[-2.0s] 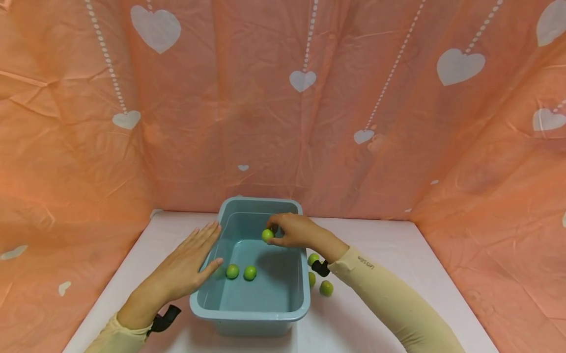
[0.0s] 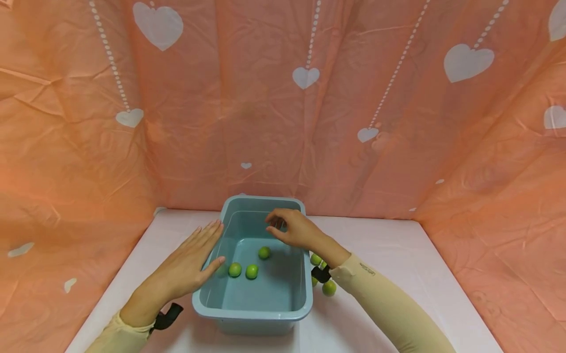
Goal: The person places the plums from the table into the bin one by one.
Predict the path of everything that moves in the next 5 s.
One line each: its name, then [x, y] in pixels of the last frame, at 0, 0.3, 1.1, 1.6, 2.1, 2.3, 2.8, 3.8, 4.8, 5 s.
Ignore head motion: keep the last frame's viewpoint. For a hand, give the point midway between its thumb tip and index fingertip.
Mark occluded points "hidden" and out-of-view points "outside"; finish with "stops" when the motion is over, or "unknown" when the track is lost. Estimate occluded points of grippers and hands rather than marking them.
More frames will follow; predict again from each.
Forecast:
green plum: [329, 288] [329, 288] [329, 288] [329, 288] [329, 288] [330, 285] [329, 286] [328, 278] [324, 253] [324, 245]
right hand: [263, 229] [272, 224] [309, 234] [321, 263] [324, 282] [324, 287] [324, 289] [324, 280] [321, 255] [320, 248]

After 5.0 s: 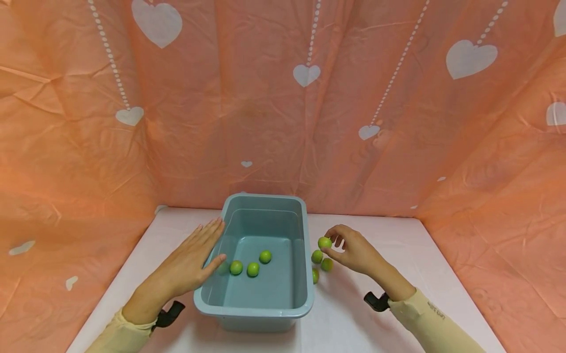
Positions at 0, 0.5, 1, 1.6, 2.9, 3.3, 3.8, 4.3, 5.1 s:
green plum: [325, 243] [321, 227] [309, 215] [288, 205] [254, 200] [247, 208] [245, 218] [249, 223] [249, 224]
right hand: [321, 246] [316, 231] [305, 219] [284, 208] [248, 202] [241, 208] [239, 218] [243, 223] [242, 226]

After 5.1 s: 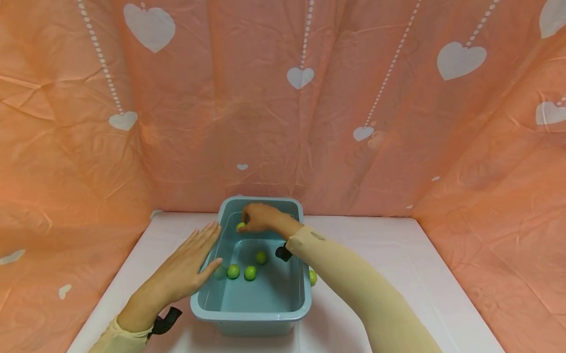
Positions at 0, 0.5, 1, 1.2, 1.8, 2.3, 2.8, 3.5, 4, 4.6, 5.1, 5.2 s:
green plum: [241, 227] [246, 231] [262, 242] stops
right hand: [238, 229] [239, 234] [242, 236] [242, 235] [238, 226] [245, 215] [264, 209] [295, 214] [313, 228] [323, 257] [322, 267] [322, 268]

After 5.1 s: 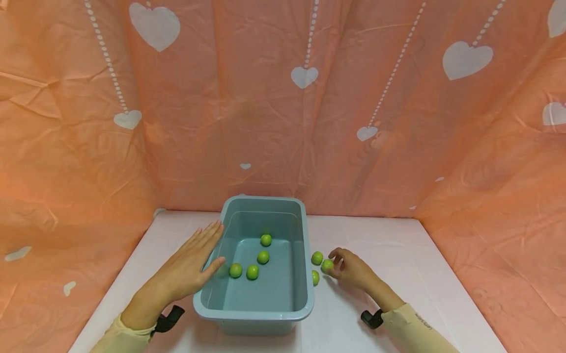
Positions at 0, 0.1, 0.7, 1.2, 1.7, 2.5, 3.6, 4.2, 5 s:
green plum: [327, 266] [327, 266] [327, 266] [328, 259] [325, 248] [320, 228] [293, 223] [276, 229] [267, 241]
right hand: [325, 267] [325, 268] [324, 269] [325, 263] [322, 250] [317, 232] [288, 227] [271, 233] [263, 245]

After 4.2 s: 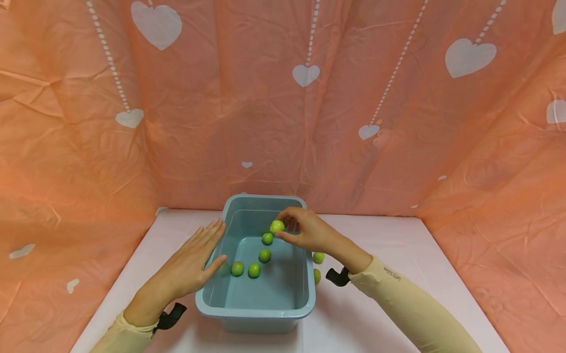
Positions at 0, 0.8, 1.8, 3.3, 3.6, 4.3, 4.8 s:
green plum: [277, 227] [268, 240] [262, 252] hidden hidden hidden hidden
right hand: [273, 231] [264, 243] [258, 253] [264, 232] [271, 230] [302, 226] [313, 241]

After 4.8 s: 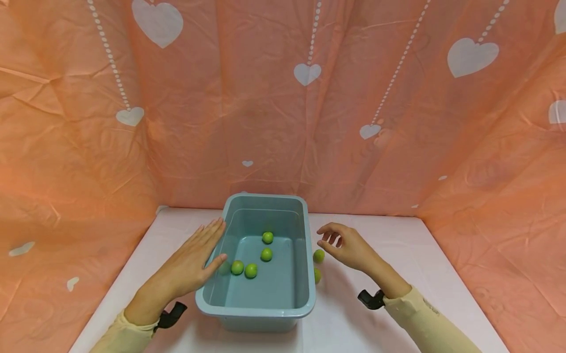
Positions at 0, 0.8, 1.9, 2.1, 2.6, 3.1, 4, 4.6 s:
green plum: [317, 276] [317, 276] [317, 274] [317, 273] [317, 262] [319, 252] [320, 229] [307, 219]
right hand: [314, 240] [314, 266] [313, 276] [313, 275] [315, 265] [316, 255] [316, 233] [302, 223]

